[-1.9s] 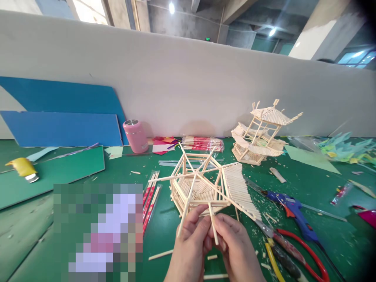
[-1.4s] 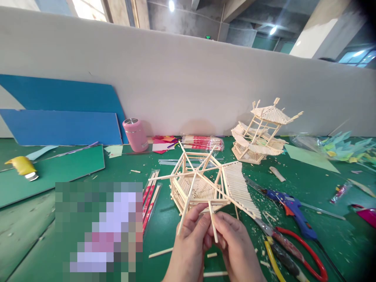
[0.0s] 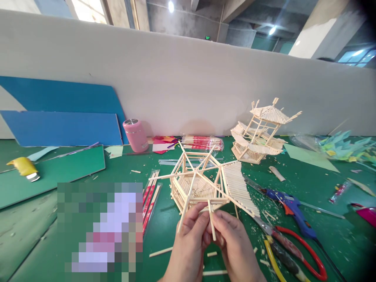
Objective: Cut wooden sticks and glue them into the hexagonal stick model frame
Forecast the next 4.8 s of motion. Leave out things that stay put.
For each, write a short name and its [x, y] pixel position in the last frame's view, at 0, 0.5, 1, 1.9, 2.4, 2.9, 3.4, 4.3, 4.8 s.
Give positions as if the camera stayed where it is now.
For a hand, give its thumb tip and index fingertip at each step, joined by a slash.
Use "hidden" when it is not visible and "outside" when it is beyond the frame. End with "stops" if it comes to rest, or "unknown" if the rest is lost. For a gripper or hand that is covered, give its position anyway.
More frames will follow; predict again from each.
short wooden stick: [212, 220] [212, 220] [211, 220] [211, 220] [211, 220] [211, 220] [211, 227] [212, 234] [211, 233]
left hand: [210, 210]/[208, 204] [212, 210]/[208, 204] [211, 211]/[208, 205] [211, 210]/[208, 204] [211, 210]/[208, 204] [209, 210]/[207, 204] [210, 217]/[208, 209] [211, 222]/[209, 215] [210, 221]/[208, 215]
right hand: [211, 213]/[213, 238] [210, 213]/[212, 238] [210, 212]/[212, 236] [210, 212]/[211, 236] [210, 212]/[212, 237] [210, 213]/[212, 238] [210, 220]/[213, 246] [210, 226]/[214, 256] [210, 225]/[212, 253]

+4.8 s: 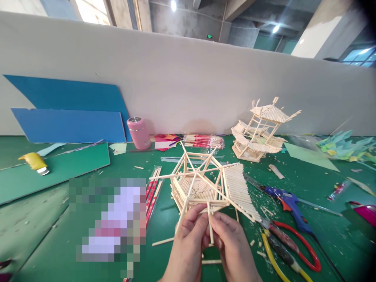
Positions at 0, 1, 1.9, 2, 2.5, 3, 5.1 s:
left hand: [209, 212]/[208, 207] [210, 211]/[208, 206] [211, 210]/[208, 206] [210, 211]/[208, 206] [210, 210]/[208, 205] [210, 213]/[210, 208] [211, 215]/[216, 230]
right hand: [209, 215]/[211, 240] [209, 215]/[212, 240] [209, 214]/[211, 240] [210, 215]/[211, 241] [213, 221]/[215, 245] [211, 219]/[213, 241] [291, 210]/[294, 210]

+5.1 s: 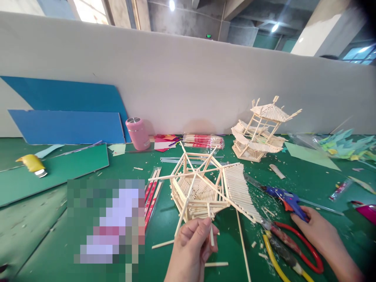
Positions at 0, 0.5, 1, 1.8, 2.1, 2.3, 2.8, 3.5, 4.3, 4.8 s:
blue hot glue gun: [289, 201] [283, 202] [272, 204] [268, 205] [270, 207] [269, 208] [269, 212] [264, 205] [269, 209] [268, 209]

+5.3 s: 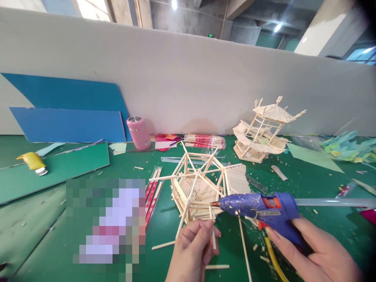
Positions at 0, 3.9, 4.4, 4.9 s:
blue hot glue gun: [270, 211] [296, 210] stops
left hand: [213, 220]/[218, 235] [213, 219]/[219, 235] [211, 216]/[218, 228] [205, 213]/[210, 212]

